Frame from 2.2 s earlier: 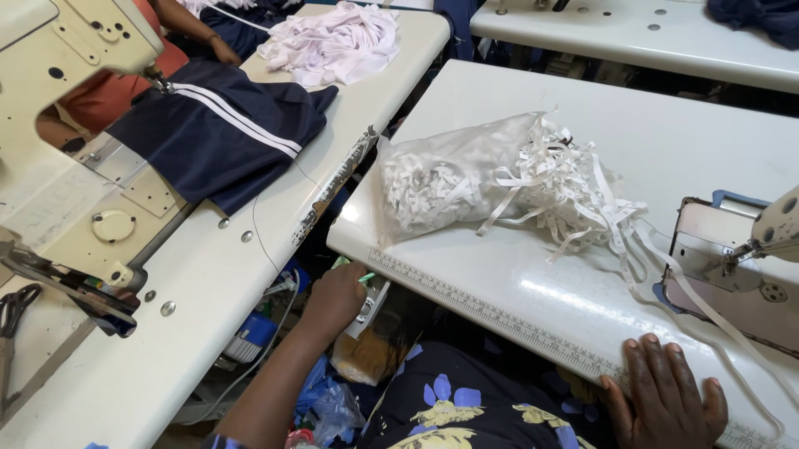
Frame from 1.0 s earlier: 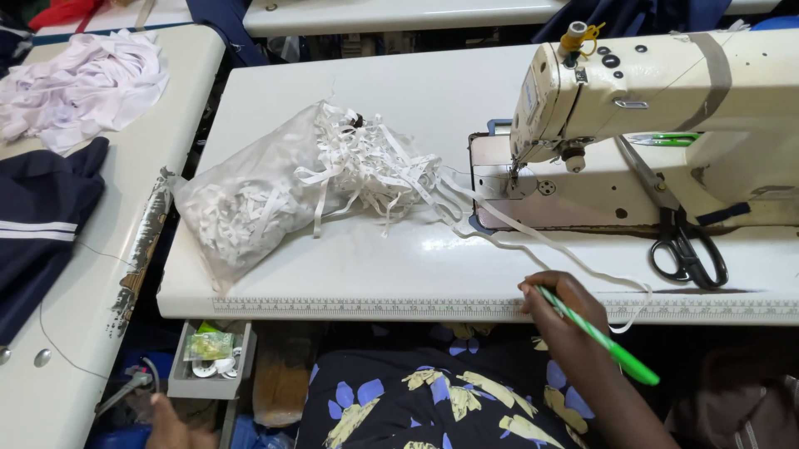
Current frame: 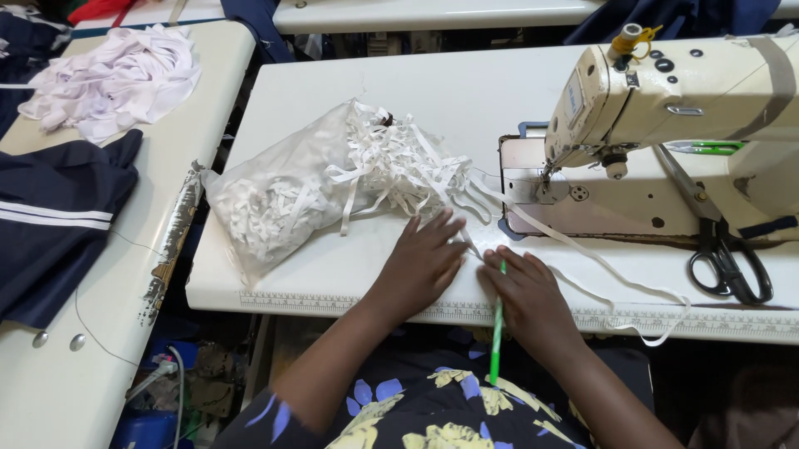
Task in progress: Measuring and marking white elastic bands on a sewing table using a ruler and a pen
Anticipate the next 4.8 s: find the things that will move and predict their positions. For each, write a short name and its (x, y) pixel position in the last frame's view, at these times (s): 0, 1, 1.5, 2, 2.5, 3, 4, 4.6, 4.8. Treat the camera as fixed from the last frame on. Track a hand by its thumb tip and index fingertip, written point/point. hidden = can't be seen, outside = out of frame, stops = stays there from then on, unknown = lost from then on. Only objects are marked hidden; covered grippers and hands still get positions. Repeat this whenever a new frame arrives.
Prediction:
green striped pen: (497, 324) (541, 342) (611, 399) (574, 224) (537, 245) (506, 243) (502, 240) (520, 251) (519, 253)
long white elastic band: (524, 259) (515, 287) (558, 317) (492, 262) (482, 252) (470, 246) (467, 245) (477, 255) (477, 256)
left hand: (460, 259)/(466, 241) (472, 245)/(455, 218) (470, 245)/(447, 224) (475, 253)/(448, 223) (464, 229)/(432, 207) (453, 224)/(430, 210) (439, 220)/(429, 206) stops
right hand: (500, 287)/(484, 268) (542, 308)/(535, 298) (633, 379)/(621, 376) (515, 229)/(491, 228) (481, 244)/(485, 243) (467, 237)/(465, 235) (464, 235)/(460, 236) (480, 252)/(475, 250) (479, 249)/(475, 248)

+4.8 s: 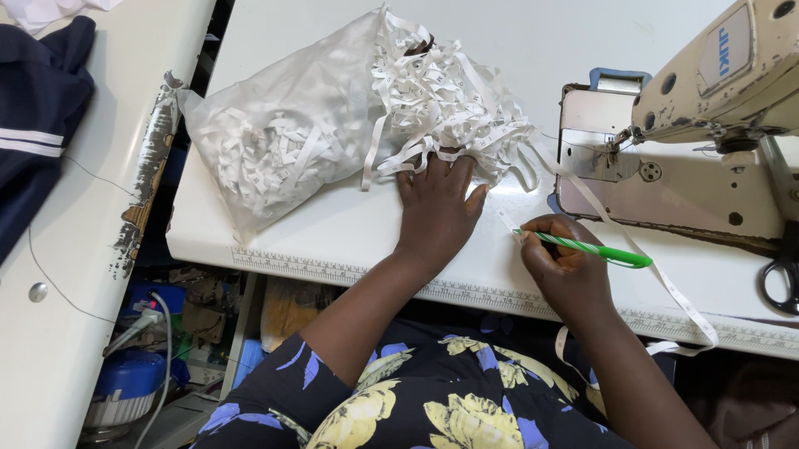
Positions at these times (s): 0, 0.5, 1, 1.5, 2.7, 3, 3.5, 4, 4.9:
green striped pen: (583, 247) (607, 255) (601, 271) (602, 272) (621, 292) (579, 360) (588, 356) (608, 266) (617, 264)
long white elastic band: (511, 228) (522, 239) (522, 244) (527, 256) (536, 265) (531, 261) stops
left hand: (482, 189)/(470, 169) (482, 189)/(470, 169) (486, 188)/(472, 172) (529, 244)/(490, 185) (528, 242)/(493, 186) (510, 217)/(475, 164) (523, 250)/(508, 218) (547, 274)/(508, 219) (545, 280)/(506, 220)
right hand: (532, 235)/(525, 231) (547, 247)/(538, 245) (543, 256)/(537, 254) (544, 257)/(538, 256) (560, 278)/(555, 278) (536, 309)/(531, 295) (531, 307)/(526, 292) (544, 250)/(544, 237) (549, 261)/(547, 255)

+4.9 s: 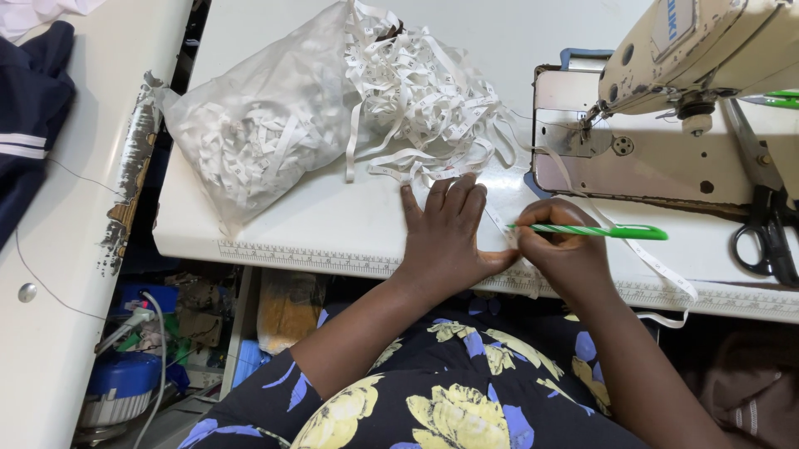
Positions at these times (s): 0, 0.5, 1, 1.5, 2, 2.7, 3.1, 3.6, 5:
green striped pen: (588, 231) (590, 245) (615, 258) (600, 271) (613, 272) (593, 289) (573, 259) (572, 259) (588, 280)
long white elastic band: (506, 232) (509, 234) (516, 244) (515, 244) (518, 252) (513, 240) (501, 241) (500, 242) (509, 253)
left hand: (520, 251)/(481, 195) (523, 256)/(481, 194) (521, 253)/(479, 194) (524, 247)/(481, 195) (520, 247)/(481, 192) (491, 218)/(489, 213) (498, 220)/(489, 212) (499, 225)/(487, 212) (511, 240)/(489, 212)
right hand: (524, 233)/(522, 227) (525, 244)/(523, 241) (544, 254)/(542, 251) (537, 261)/(534, 258) (542, 266)/(540, 263) (522, 267)/(522, 265) (515, 244)/(514, 241) (514, 244)/(509, 241) (524, 262)/(522, 259)

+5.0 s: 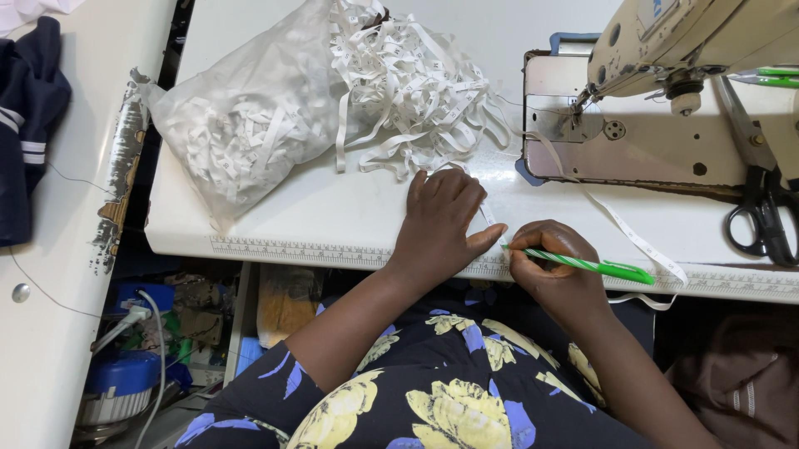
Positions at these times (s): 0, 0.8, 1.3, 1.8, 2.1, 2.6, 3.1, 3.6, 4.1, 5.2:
green striped pen: (579, 263) (590, 270) (586, 268) (587, 271) (609, 273) (579, 250) (579, 250) (604, 265) (597, 267) (581, 291)
long white elastic band: (501, 239) (503, 238) (507, 238) (507, 236) (514, 239) (504, 225) (504, 226) (515, 236) (513, 235) (505, 223)
left hand: (502, 227)/(480, 199) (496, 216)/(477, 191) (514, 231)/(483, 180) (514, 231)/(484, 179) (499, 206)/(467, 162) (494, 195)/(461, 152) (494, 193)/(461, 151) (494, 194)/(461, 153) (494, 194)/(461, 152) (438, 181)/(442, 161)
right hand: (516, 248)/(514, 245) (525, 254)/(522, 249) (524, 251)/(520, 246) (525, 252)/(522, 247) (538, 256)/(534, 251) (521, 235)/(521, 230) (521, 238)/(520, 233) (536, 255)/(536, 250) (533, 254)/(533, 249) (515, 257)/(518, 255)

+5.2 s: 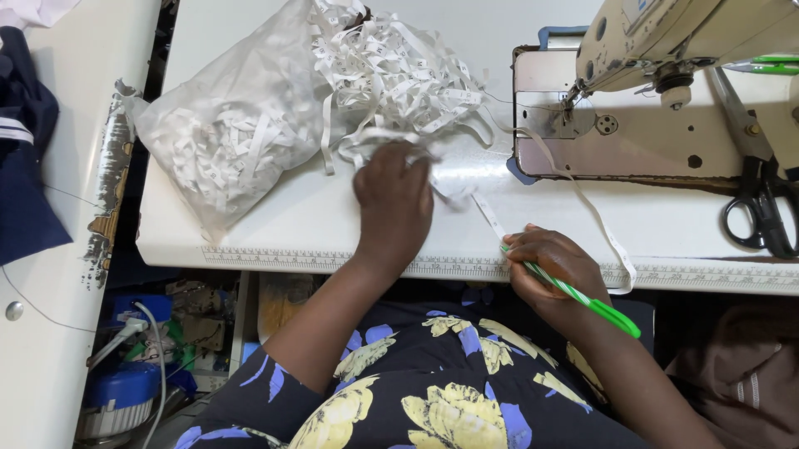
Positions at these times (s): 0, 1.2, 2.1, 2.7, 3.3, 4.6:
green striped pen: (574, 293) (569, 244) (583, 264) (609, 260) (633, 256) (624, 274)
long white elastic band: (496, 226) (495, 228) (503, 237) (513, 248) (534, 244) (532, 245)
left hand: (427, 184)/(430, 164) (506, 243)/(475, 204) (519, 264)/(475, 201) (519, 272)/(473, 191) (544, 257)/(477, 185) (547, 268)/(478, 180)
right hand: (507, 260)/(510, 258) (507, 231)/(506, 228) (518, 249)/(519, 246) (538, 252)/(536, 247) (553, 245)/(556, 241) (547, 261)/(552, 256)

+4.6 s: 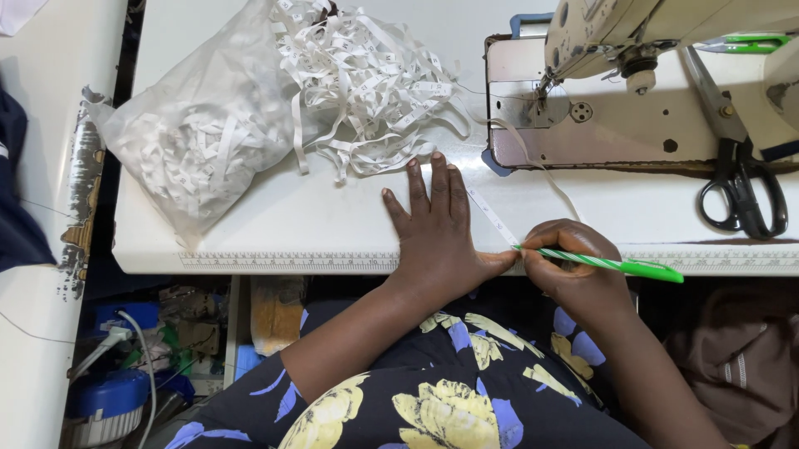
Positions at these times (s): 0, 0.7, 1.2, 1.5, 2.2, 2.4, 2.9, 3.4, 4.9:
green striped pen: (598, 261) (629, 266) (571, 288) (566, 192) (537, 188) (536, 185) (531, 180) (534, 179) (564, 194)
long white elastic band: (507, 236) (517, 246) (501, 209) (470, 174) (465, 176) (464, 175) (463, 174) (462, 177) (482, 191)
left hand: (522, 258)/(451, 172) (521, 257)/(451, 169) (457, 154)/(398, 114) (456, 155)/(396, 108) (449, 176)/(457, 162) (441, 185)/(454, 165) (439, 184)/(452, 163) (438, 184)/(454, 164) (464, 175)/(443, 167)
right hand: (523, 251)/(528, 246) (541, 251)/(544, 246) (495, 261)/(498, 259) (484, 183)/(486, 175) (479, 179)/(483, 172) (479, 177)/(480, 170) (472, 170)/(478, 167) (473, 175)/(477, 172) (499, 193)/(500, 189)

